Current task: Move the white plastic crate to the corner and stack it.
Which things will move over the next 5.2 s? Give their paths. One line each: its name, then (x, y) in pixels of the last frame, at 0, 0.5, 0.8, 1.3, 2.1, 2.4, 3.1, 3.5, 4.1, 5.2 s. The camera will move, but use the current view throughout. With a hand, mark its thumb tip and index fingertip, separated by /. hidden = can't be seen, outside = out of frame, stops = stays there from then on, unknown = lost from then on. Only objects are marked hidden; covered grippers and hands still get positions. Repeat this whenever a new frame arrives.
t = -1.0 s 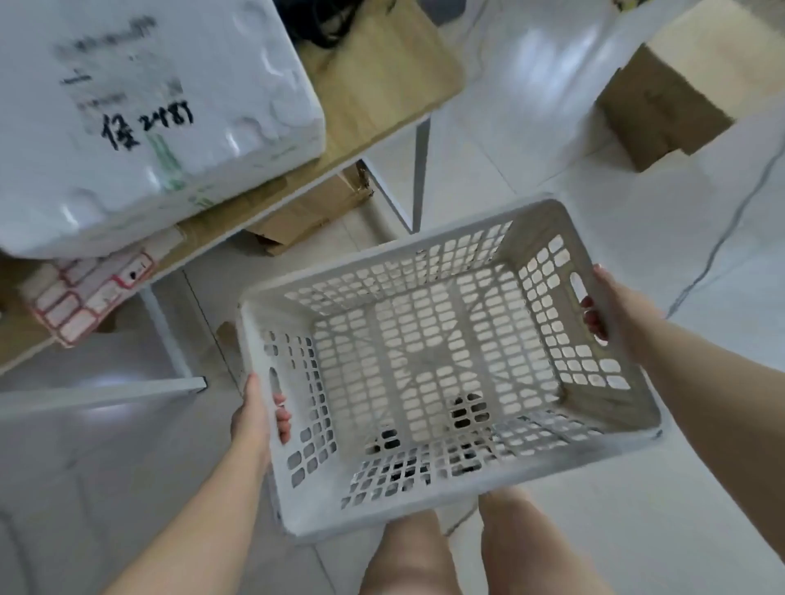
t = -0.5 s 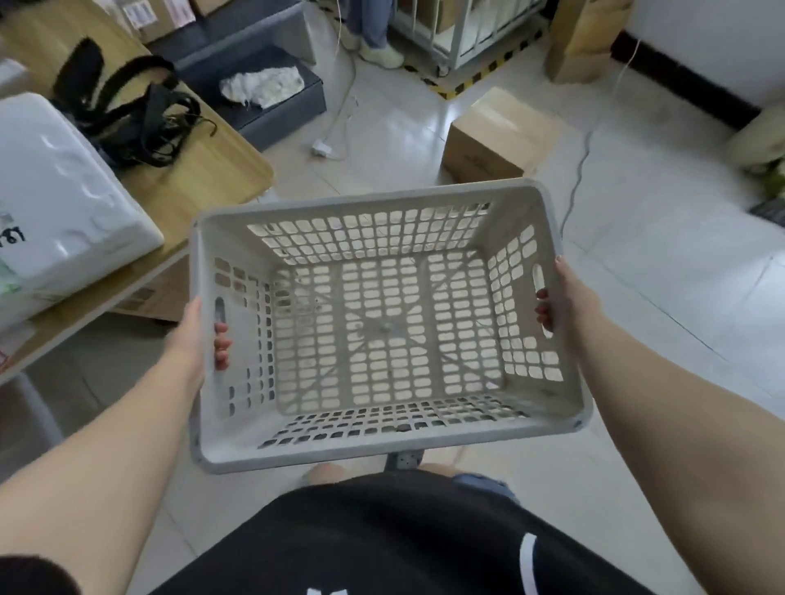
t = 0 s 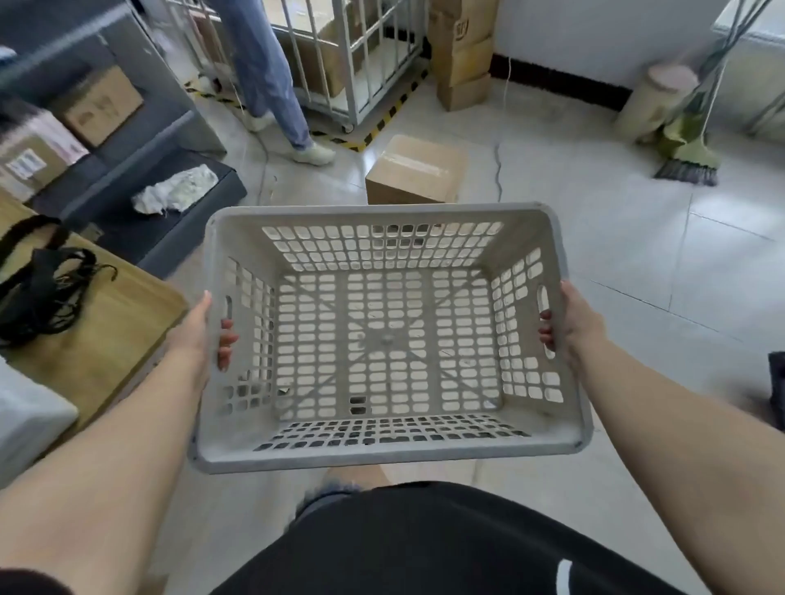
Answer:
white plastic crate: (388, 339) (421, 218) (468, 179) (578, 126) (749, 84) outside outside outside outside outside
left hand: (207, 285)/(230, 321) (303, 138)/(308, 170) (382, 87)/(378, 116) (509, 27)/(498, 61) outside/(689, 19) outside/(753, 19) outside outside outside outside
right hand: (560, 277)/(545, 315) (593, 211)/(565, 243) (637, 201)/(602, 229) (751, 158)/(705, 188) outside outside outside outside outside outside

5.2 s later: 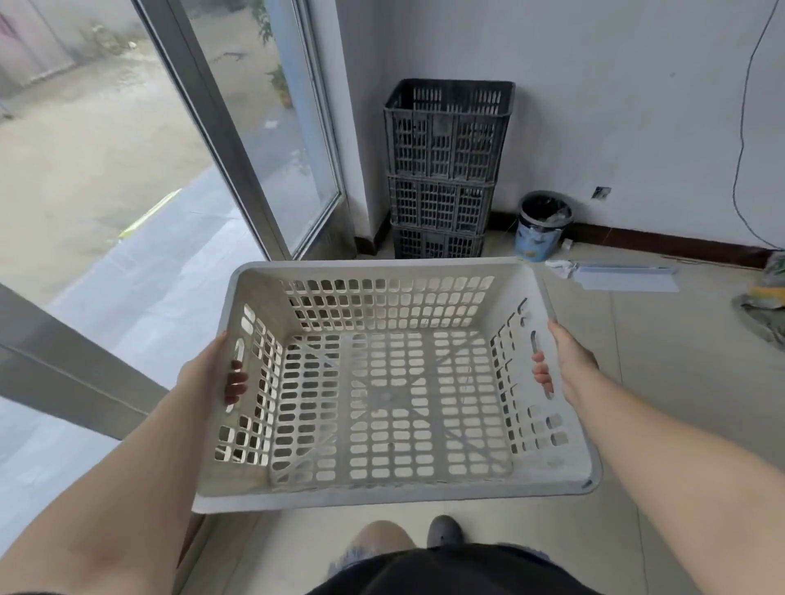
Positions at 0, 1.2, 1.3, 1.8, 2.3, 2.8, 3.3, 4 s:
white plastic crate: (391, 386) (418, 159) (422, 144) (442, 82) (439, 45) (442, 39) (452, 44) (452, 48)
left hand: (231, 332)/(236, 367) (332, 119)/(334, 140) (341, 105)/(341, 125) (362, 35)/(362, 57) outside/(369, 17) outside/(377, 13) (390, 5)/(391, 16) (394, 14)/(382, 27)
right hand: (546, 320)/(536, 358) (521, 126)/(511, 152) (525, 109)/(515, 134) (542, 36)/(533, 62) outside/(538, 13) outside/(535, 13) outside/(537, 18) (528, 4)/(545, 14)

